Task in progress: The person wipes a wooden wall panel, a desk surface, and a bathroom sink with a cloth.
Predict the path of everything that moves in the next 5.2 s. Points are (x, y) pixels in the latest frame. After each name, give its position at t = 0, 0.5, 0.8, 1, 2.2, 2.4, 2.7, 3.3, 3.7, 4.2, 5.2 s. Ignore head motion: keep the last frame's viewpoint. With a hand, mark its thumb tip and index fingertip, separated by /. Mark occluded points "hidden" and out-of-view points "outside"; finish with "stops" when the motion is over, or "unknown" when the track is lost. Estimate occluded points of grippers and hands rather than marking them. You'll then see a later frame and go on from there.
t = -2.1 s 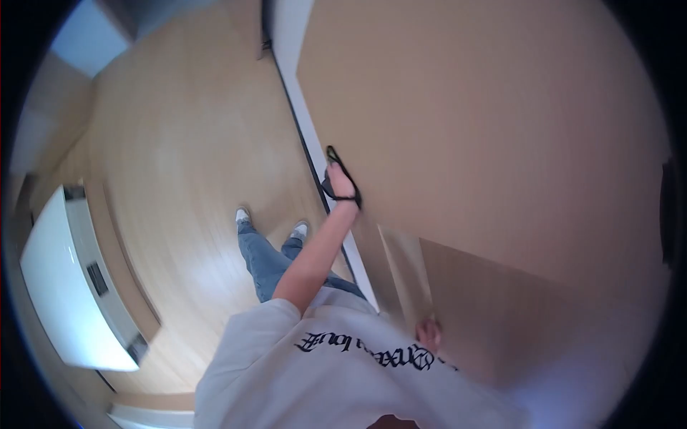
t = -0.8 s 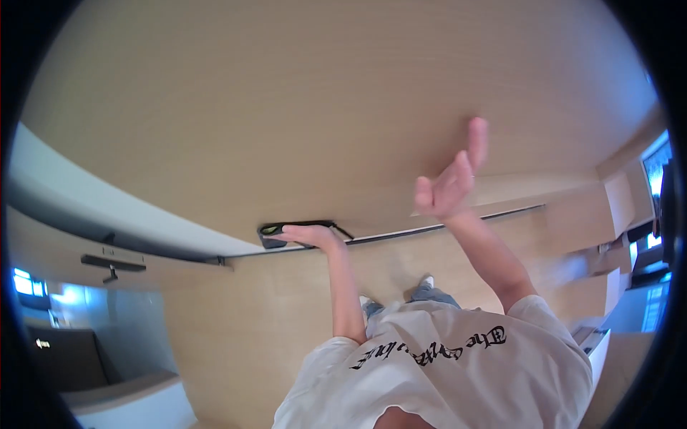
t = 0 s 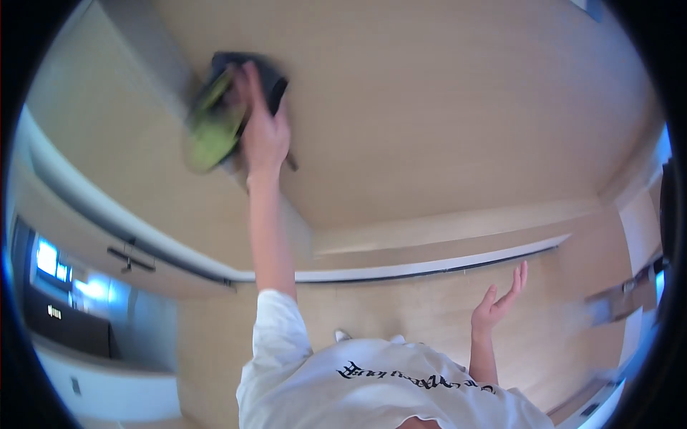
dark gray and green cleaning cloth: (234, 107) (321, 226) (363, 231) (411, 237) (523, 222) (551, 218) (577, 215) (571, 217) (578, 214) (574, 206) (608, 171)
left hand: (284, 95)/(248, 63) (341, 217)/(305, 213) (392, 233)/(368, 224) (440, 243)/(423, 229) (323, 244)/(302, 234) (317, 235)/(294, 231) (311, 233)/(289, 234) (332, 229)/(310, 229) (360, 216)/(338, 212) (389, 197)/(369, 189) (384, 208)/(367, 201)
right hand: (493, 282)/(515, 264) (530, 284)/(543, 266) (491, 275)/(489, 263) (451, 270)/(446, 257) (517, 212)/(522, 217) (546, 208)/(548, 215) (574, 204)/(577, 209) (566, 211)/(567, 216) (577, 205)/(576, 210) (572, 200)/(573, 198) (606, 166)/(614, 164)

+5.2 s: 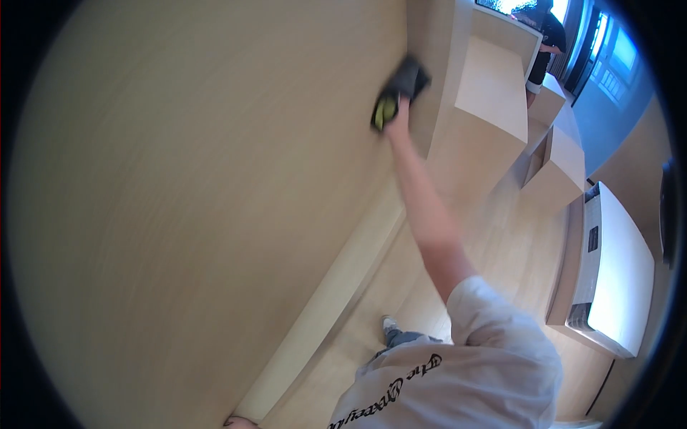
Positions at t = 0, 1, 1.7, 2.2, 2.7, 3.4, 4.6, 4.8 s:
dark gray and green cleaning cloth: (399, 94) (374, 106) outside (340, 198) (192, 133) (88, 222) (237, 279) (45, 303)
left hand: (226, 402)/(214, 406) (217, 407)/(203, 408) (199, 391)/(183, 390) (195, 394)/(177, 402) outside (180, 416)/(161, 426) stops
right hand: (391, 93)/(401, 78) (364, 104)/(379, 82) unknown

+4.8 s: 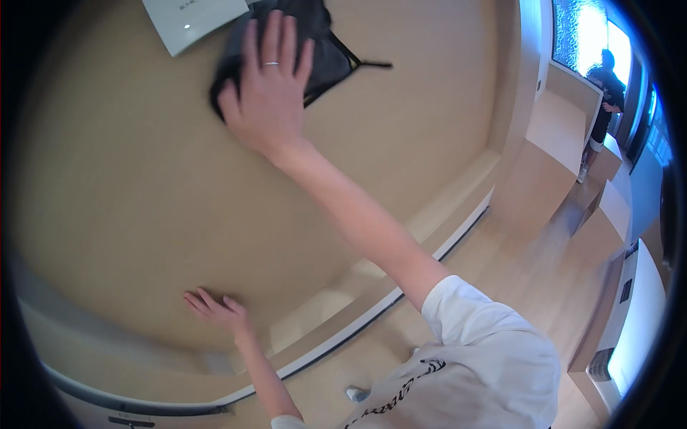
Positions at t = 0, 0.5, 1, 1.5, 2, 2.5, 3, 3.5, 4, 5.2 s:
dark gray and green cleaning cloth: (281, 59) (352, 252) (291, 145) (248, 188) (332, 257) (163, 155) (292, 313) (59, 181) (285, 306) (158, 333)
left hand: (218, 297)/(190, 290) (180, 317)/(154, 313) (192, 311)/(165, 306) (188, 316)/(162, 309) (186, 318)/(161, 313) (193, 323)/(164, 319) (199, 323)/(169, 321) (161, 384)/(134, 377) (162, 368)/(136, 365) (171, 373)/(152, 365)
right hand: (233, 95)/(265, 38) (349, 233)/(360, 223) (262, 158)/(294, 121) (217, 216)/(237, 168) (311, 260)/(326, 238) (142, 187)/(126, 149) (281, 303)/(302, 290) unknown

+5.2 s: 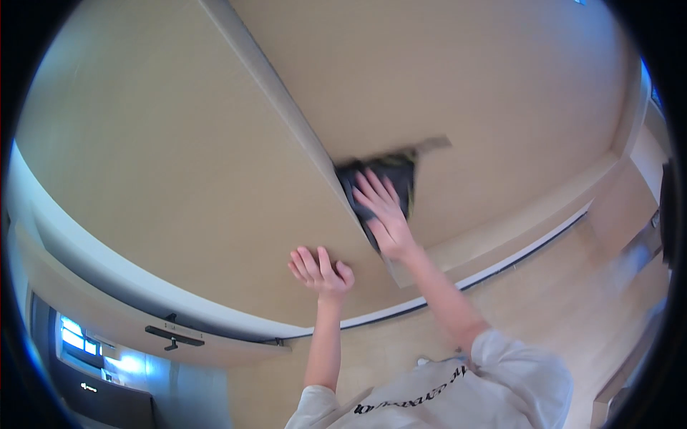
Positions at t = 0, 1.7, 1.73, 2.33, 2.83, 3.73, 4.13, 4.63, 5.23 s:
dark gray and green cleaning cloth: (378, 193) (363, 203) (356, 184) (388, 244) (416, 270) (544, 200) (575, 181) (599, 168) (645, 215)
left hand: (338, 261)/(318, 245) (337, 258)/(317, 242) (339, 258)/(319, 242) (336, 256)/(318, 239) (414, 276)/(398, 259) (552, 215)/(541, 196) (577, 203)/(578, 176) (600, 182)/(603, 164) (640, 210)/(637, 213)
right hand: (368, 217)/(358, 186) (360, 235)/(359, 196) (350, 215)/(347, 166) (372, 266)/(383, 235) (427, 277)/(424, 267) (560, 242)/(559, 237) (589, 266)/(587, 263) (608, 287)/(606, 287) (655, 217)/(650, 215)

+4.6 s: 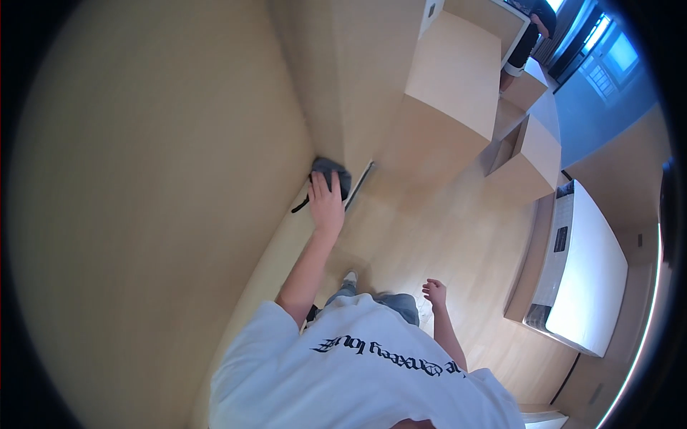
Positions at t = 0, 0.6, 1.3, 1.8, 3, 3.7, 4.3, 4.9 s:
dark gray and green cleaning cloth: (330, 180) (463, 194) (479, 123) (429, 111) (453, 116) (485, 128) (413, 74) (486, 112)
left hand: (341, 198)/(335, 172) (446, 192)/(444, 192) (471, 154)/(454, 146) (434, 168)/(423, 162) (455, 110)/(440, 104) (492, 127)/(477, 115) (418, 68)/(404, 60) (489, 107)/(476, 105)
right hand: (428, 283)/(426, 279) (486, 192)/(473, 188) (484, 117)/(491, 104) (424, 125)/(427, 107) (484, 91)/(484, 81) (474, 74)/(478, 68) (474, 80)/(477, 71) (477, 66)/(476, 58)

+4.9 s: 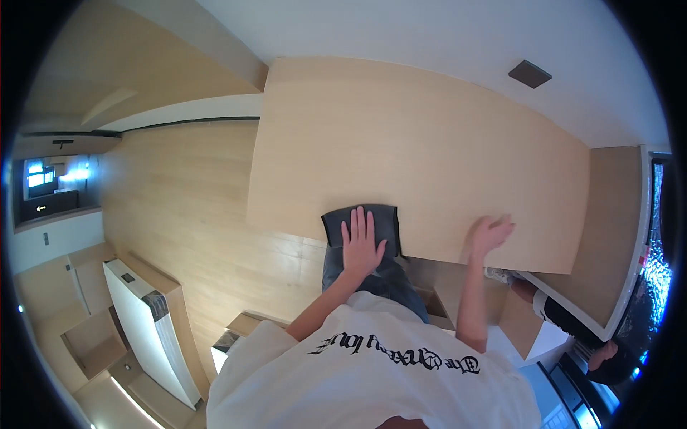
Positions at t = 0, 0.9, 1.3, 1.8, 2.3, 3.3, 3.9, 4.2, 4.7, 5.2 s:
dark gray and green cleaning cloth: (362, 232) (391, 212) (415, 160) (429, 159) (430, 205) (449, 170) (478, 164) (480, 246) (496, 127) (489, 262)
left hand: (384, 241)/(367, 212) (407, 225)/(413, 196) (435, 171)/(435, 141) (448, 162)/(442, 134) (449, 202)/(436, 178) (467, 175)/(458, 144) (494, 164)/(484, 139) (494, 248)/(489, 225) (511, 131)/(506, 106) (499, 279)/(504, 253)
right hand: (489, 217)/(509, 215) (508, 206)/(523, 204) (504, 209)/(520, 208) (500, 200)/(520, 199) (531, 222)/(545, 219) (539, 224)/(550, 220) (535, 216)/(549, 212) (527, 215)/(545, 209) (556, 228)/(567, 223) (556, 233)/(567, 226)

